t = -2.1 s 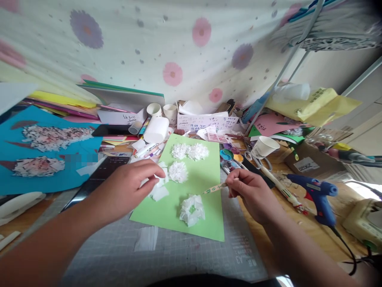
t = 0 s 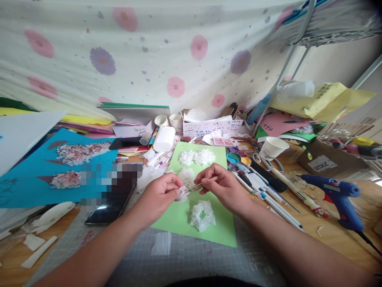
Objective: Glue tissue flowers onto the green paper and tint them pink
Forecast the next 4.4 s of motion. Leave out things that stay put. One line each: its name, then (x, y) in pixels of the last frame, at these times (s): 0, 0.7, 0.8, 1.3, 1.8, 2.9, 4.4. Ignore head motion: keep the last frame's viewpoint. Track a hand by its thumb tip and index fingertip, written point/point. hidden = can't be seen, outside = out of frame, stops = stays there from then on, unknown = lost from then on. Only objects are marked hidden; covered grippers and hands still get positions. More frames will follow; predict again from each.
patterned metal tweezers: (201, 185) (202, 183) (203, 185) (209, 191) (209, 193) (206, 194) (211, 188)
small white tissue piece: (182, 193) (183, 193) (185, 194) (198, 202) (202, 206) (202, 212) hidden
left hand: (184, 189)/(181, 190) (181, 187)/(182, 192) (186, 190)/(186, 192) (201, 204)/(198, 199) (202, 204)/(200, 204) (195, 213)/(199, 218) (167, 194)/(170, 191)
right hand: (201, 180)/(209, 183) (202, 179)/(209, 182) (202, 182)/(210, 183) (207, 188)/(213, 189) (209, 195)/(212, 196) (203, 195)/(207, 197) (208, 180)/(214, 183)

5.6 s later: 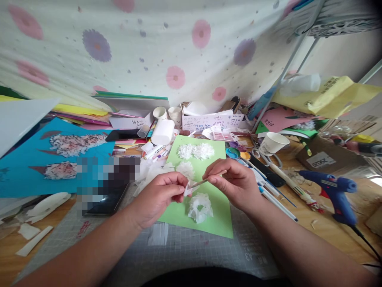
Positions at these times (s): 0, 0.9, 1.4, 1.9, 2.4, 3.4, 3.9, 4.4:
patterned metal tweezers: (203, 181) (206, 179) (208, 183) (209, 190) (207, 193) (210, 195) (214, 200) (214, 195)
small white tissue piece: (190, 189) (193, 191) (195, 196) (200, 206) (202, 206) (202, 204) hidden hidden
left hand: (187, 190)/(187, 189) (195, 194)/(189, 196) (195, 191)/(191, 200) (200, 201)/(196, 204) (200, 203)/(199, 205) (193, 217)/(198, 224) (157, 181)/(158, 185) (145, 193)/(146, 189)
right hand: (208, 180)/(212, 180) (209, 175)/(213, 176) (209, 178)/(214, 179) (207, 187)/(212, 189) (205, 195)/(208, 197) (208, 200)/(213, 200) (210, 201)/(217, 203) (210, 194)/(218, 197)

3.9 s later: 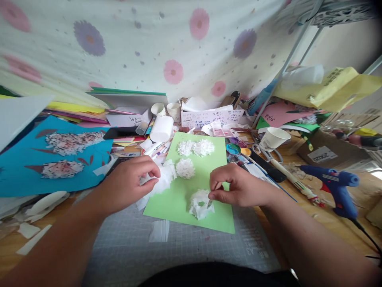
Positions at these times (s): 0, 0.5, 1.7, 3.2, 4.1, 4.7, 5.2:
patterned metal tweezers: (214, 196) (214, 191) (207, 181) (207, 189) (208, 194) (210, 189) (211, 186)
small white tissue piece: hidden hidden (177, 194) (201, 202) (201, 205) (196, 207) (201, 199)
left hand: (155, 179)/(157, 182) (143, 191)/(145, 186) (174, 181)/(166, 188) (203, 195)/(199, 197) (205, 196)/(198, 197) (200, 200)/(199, 198) (196, 201)/(198, 203)
right hand: (210, 198)/(217, 199) (210, 191)/(218, 193) (201, 182)/(205, 183) (204, 193)/(209, 194) (208, 193)/(215, 196) (200, 200)/(205, 204) (208, 183)/(214, 189)

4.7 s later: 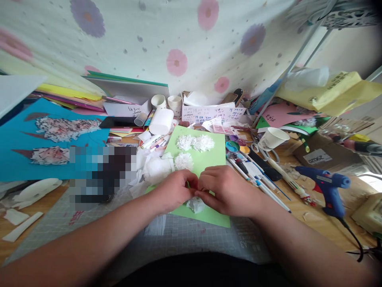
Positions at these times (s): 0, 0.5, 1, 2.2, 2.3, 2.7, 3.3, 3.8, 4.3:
patterned metal tweezers: (210, 183) (211, 180) (207, 189) (208, 181) (209, 180) (209, 182) (213, 177) (209, 174) (215, 177)
small white tissue piece: (195, 200) (199, 193) hidden hidden hidden hidden hidden hidden hidden
small white tissue piece: hidden hidden hidden (192, 191) (195, 192) (201, 192) (204, 194) (203, 191) (204, 195)
left hand: (198, 194)/(197, 192) (195, 194)/(196, 197) (177, 187)/(180, 193) (188, 188)/(184, 192) (192, 186)/(188, 191) (194, 205)/(194, 213) (198, 192)/(199, 197) (199, 185)/(193, 187) (197, 189)/(194, 193)
right hand: (199, 194)/(204, 198) (208, 177)/(214, 183) (202, 191)/(208, 193) (205, 180)/(210, 183) (206, 179)/(212, 182) (206, 182)/(210, 184) (210, 174)/(215, 177) (205, 180)/(209, 181) (211, 173)/(217, 176)

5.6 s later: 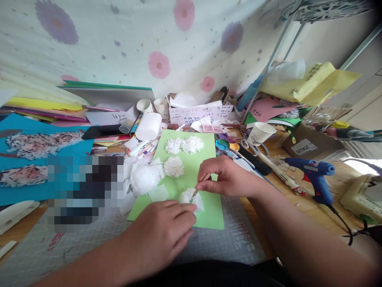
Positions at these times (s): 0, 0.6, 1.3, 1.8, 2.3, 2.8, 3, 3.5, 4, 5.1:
small white tissue piece: (159, 194) (159, 194) (176, 192) (189, 191) (195, 197) (194, 198) (193, 202) (190, 198) stops
left hand: (189, 227)/(193, 228) (161, 189)/(166, 189) (161, 193)/(159, 201) (182, 189)/(184, 193) (186, 200)/(189, 208) (185, 203)/(187, 211) (185, 204)/(186, 213) (180, 198)/(186, 192) (182, 202)/(186, 209) (184, 208)/(184, 216)
right hand: (198, 189)/(203, 189) (199, 189)/(206, 191) (197, 189)/(203, 190) (194, 185)/(199, 185) (199, 181)/(207, 184) (197, 186)/(204, 188) (192, 193)/(198, 195) (196, 182)/(204, 186) (197, 191)/(202, 192) (198, 183)/(205, 185)

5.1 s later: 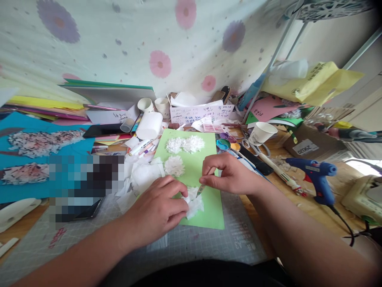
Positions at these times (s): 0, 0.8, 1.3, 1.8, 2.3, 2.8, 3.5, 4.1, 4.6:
patterned metal tweezers: (203, 184) (201, 184) (199, 193) (199, 183) (199, 184) (200, 184) (201, 187) (202, 185) (202, 184)
small white tissue piece: hidden hidden hidden hidden (172, 219) (183, 199) (193, 202) (191, 205) (195, 199)
left hand: (185, 207)/(185, 215) (184, 213)/(191, 205) (184, 214)/(189, 209) (154, 225)/(165, 219) (167, 221)/(163, 225) (179, 202)/(169, 199) (187, 196)/(187, 198) (190, 197)/(188, 199) (184, 200)/(188, 206)
right hand: (198, 183)/(205, 185) (198, 182)/(204, 185) (196, 197)/(202, 197) (198, 179)/(205, 183) (198, 180)/(206, 183) (199, 182)/(205, 185) (199, 185)/(205, 186) (192, 199)/(197, 200) (202, 183)/(207, 184)

